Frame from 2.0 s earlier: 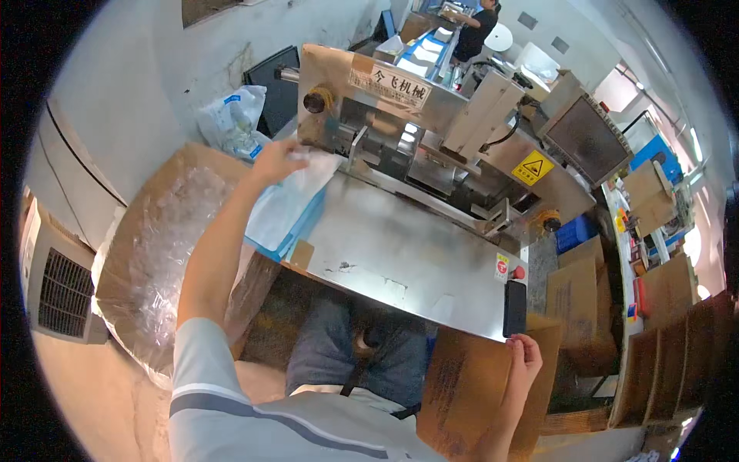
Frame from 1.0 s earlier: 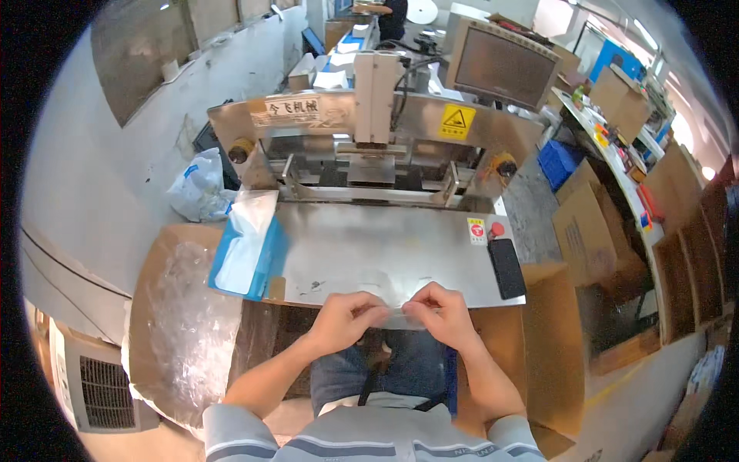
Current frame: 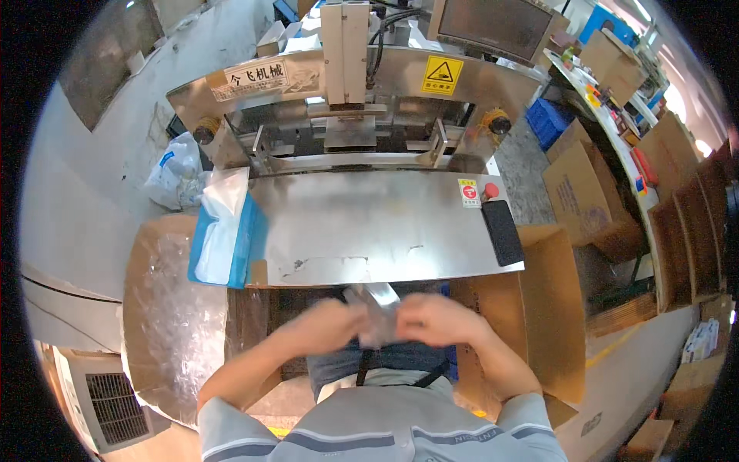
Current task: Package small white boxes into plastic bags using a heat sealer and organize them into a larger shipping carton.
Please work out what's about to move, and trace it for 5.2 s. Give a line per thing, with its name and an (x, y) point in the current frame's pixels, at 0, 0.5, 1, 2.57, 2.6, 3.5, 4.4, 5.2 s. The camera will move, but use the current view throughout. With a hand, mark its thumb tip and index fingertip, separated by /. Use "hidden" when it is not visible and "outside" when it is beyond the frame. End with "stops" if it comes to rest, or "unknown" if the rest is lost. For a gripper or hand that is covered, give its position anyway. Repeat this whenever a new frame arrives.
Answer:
clear plastic bag: (376, 314) (358, 269) (354, 166) (352, 169) (355, 174) hidden hidden hidden
white box-shaped pack with printed logo: hidden hidden hidden hidden hidden (350, 179) (423, 257) (558, 296)
left hand: (368, 329)/(367, 325) (328, 250)/(320, 249) (337, 142)/(336, 147) (352, 233)/(324, 212) (351, 231)/(320, 210) (346, 224)/(315, 205) (382, 218)/(376, 201) (403, 232)/(402, 221)
right hand: (405, 335)/(408, 331) (395, 254)/(398, 255) (382, 151)/(382, 157) (356, 142)/(363, 123) (356, 141)/(362, 121) (397, 191)/(402, 177) (435, 259)/(443, 231) (554, 306)/(583, 296)

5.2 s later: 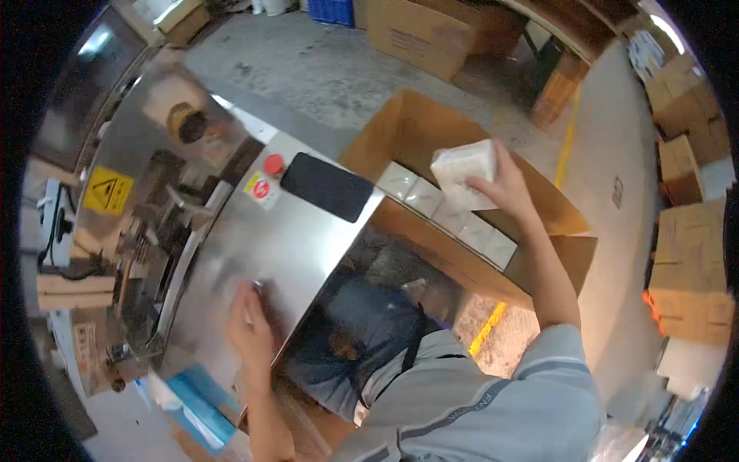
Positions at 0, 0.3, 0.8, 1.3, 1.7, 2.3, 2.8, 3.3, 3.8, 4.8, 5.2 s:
white box-shaped pack with printed logo: (465, 174) (438, 203) (401, 205) (397, 204) (404, 197) (387, 206) hidden hidden hidden hidden hidden
clear plastic bag: hidden hidden hidden hidden hidden hidden hidden hidden (189, 339) (168, 359) (174, 367)
clear plastic offcut strip: (256, 285) hidden hidden hidden (298, 282) (294, 291) (231, 398) outside hidden hidden hidden
left hand: (257, 297)/(249, 286) (287, 296)/(276, 277) (289, 301)/(278, 279) (288, 304)/(275, 282) (295, 296)/(284, 273) (288, 304)/(276, 281) (299, 294)/(289, 272) outside (201, 418)/(205, 415) (137, 395)/(138, 391) (138, 394)/(138, 394)
right hand: (473, 181)/(498, 139) (442, 202)/(454, 174) (408, 220)/(413, 225) (408, 214)/(412, 221) (408, 202)/(418, 202) (394, 201)/(409, 189) (403, 206)/(399, 195) (410, 186)/(406, 174) (411, 160)/(407, 135) (338, 248)/(321, 223) (285, 309)/(260, 292)

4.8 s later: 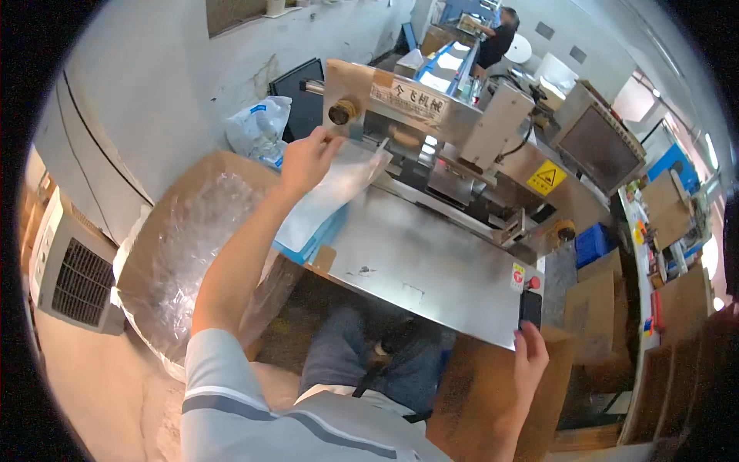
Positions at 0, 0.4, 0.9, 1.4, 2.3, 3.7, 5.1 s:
clear plastic bag: (346, 176) (327, 176) (323, 171) (414, 322) (402, 337) (425, 227) (438, 211)
left hand: (338, 138)/(334, 137) (318, 131)/(312, 129) (310, 144)/(307, 145) (432, 313)/(430, 306) (400, 341)/(396, 337) (425, 285)/(419, 258) unknown
right hand: (522, 339)/(530, 324) (483, 318)/(490, 298) (475, 323)/(484, 304) (434, 320)/(436, 314) (424, 357)/(426, 352) (444, 216)/(453, 196) (471, 217)/(477, 204)

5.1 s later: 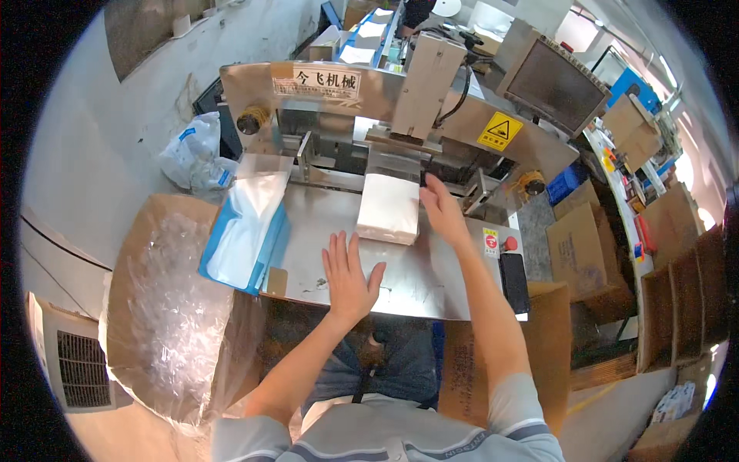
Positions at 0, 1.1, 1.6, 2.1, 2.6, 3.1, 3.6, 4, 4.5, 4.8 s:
white box-shaped pack with printed logo: (389, 208) (397, 223) (423, 280) (482, 293) (511, 331) (498, 329) (506, 326) hidden hidden hidden
clear plastic bag: hidden hidden hidden hidden hidden hidden hidden hidden (252, 196) (271, 191)
clear plastic offcut strip: hidden hidden hidden hidden (421, 273) (419, 275) (428, 280) (436, 283) hidden hidden
right hand: (427, 192)/(432, 175) (409, 249)/(439, 208) (442, 283)/(439, 270) (492, 301)/(503, 286) (520, 333)/(514, 337) (504, 335)/(501, 337) (488, 342)/(489, 345) (519, 312)/(515, 304) (544, 315)/(541, 307) (551, 311)/(548, 303)

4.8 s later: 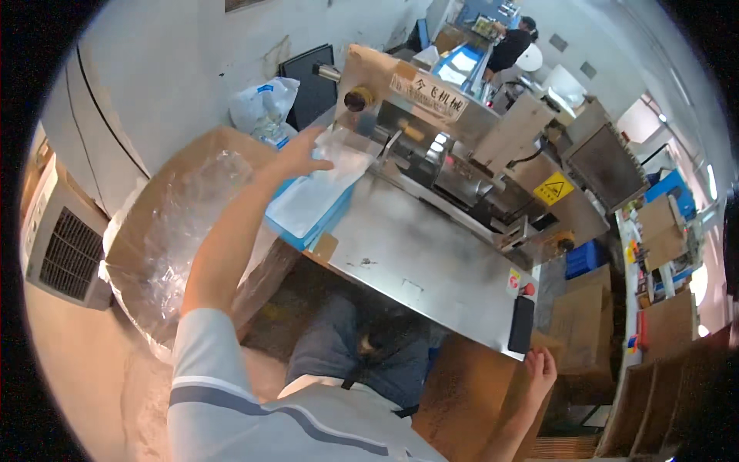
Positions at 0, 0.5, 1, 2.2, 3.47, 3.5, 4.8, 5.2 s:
clear plastic bag: (335, 167) (345, 151) (416, 312) (400, 330) (425, 210) (422, 207) (439, 223) (436, 230)
left hand: (330, 156)/(321, 126) (342, 132)/(340, 130) (430, 317)/(424, 310) (395, 326)/(388, 320) (446, 182)/(443, 173) (445, 181)/(442, 170) (427, 280)/(421, 257) (424, 281)/(417, 259)
right hand: (546, 355)/(545, 348) (545, 365)/(547, 357) (433, 331)/(437, 324) (436, 355)/(436, 353) (462, 202)/(465, 195) (456, 201)/(461, 191) stops

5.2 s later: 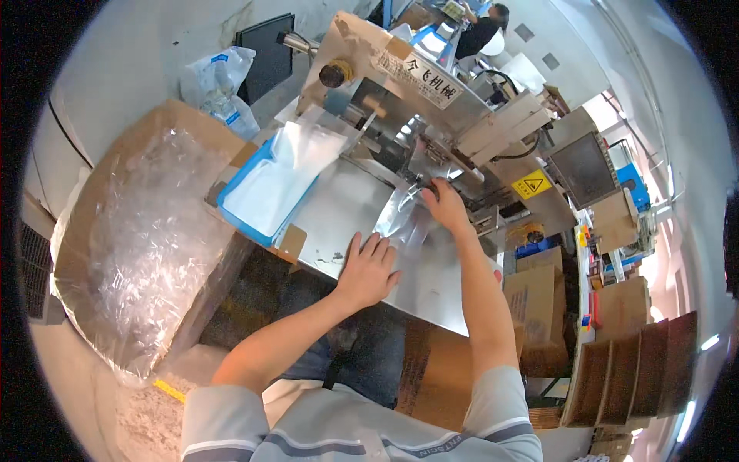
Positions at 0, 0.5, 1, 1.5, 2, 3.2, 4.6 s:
clear plastic bag: (405, 216) (411, 207) (418, 199) hidden hidden hidden hidden
white box-shaped pack with printed logo: hidden hidden (414, 208) (418, 210) (418, 210) (493, 344) (413, 356)
clear plastic offcut strip: hidden hidden hidden hidden hidden (398, 176) (418, 269)
left hand: (401, 274)/(394, 251) (400, 271)/(396, 244) (398, 265)/(387, 229) (396, 264)/(387, 230) (407, 215)/(384, 191) (405, 176)/(404, 180) (412, 285)/(406, 285)
right hand: (429, 192)/(437, 182) (435, 185)/(446, 175) (437, 182)/(446, 173) (444, 260)/(444, 251) (444, 238)/(441, 232) (501, 358)/(518, 343) (402, 363)/(392, 370)

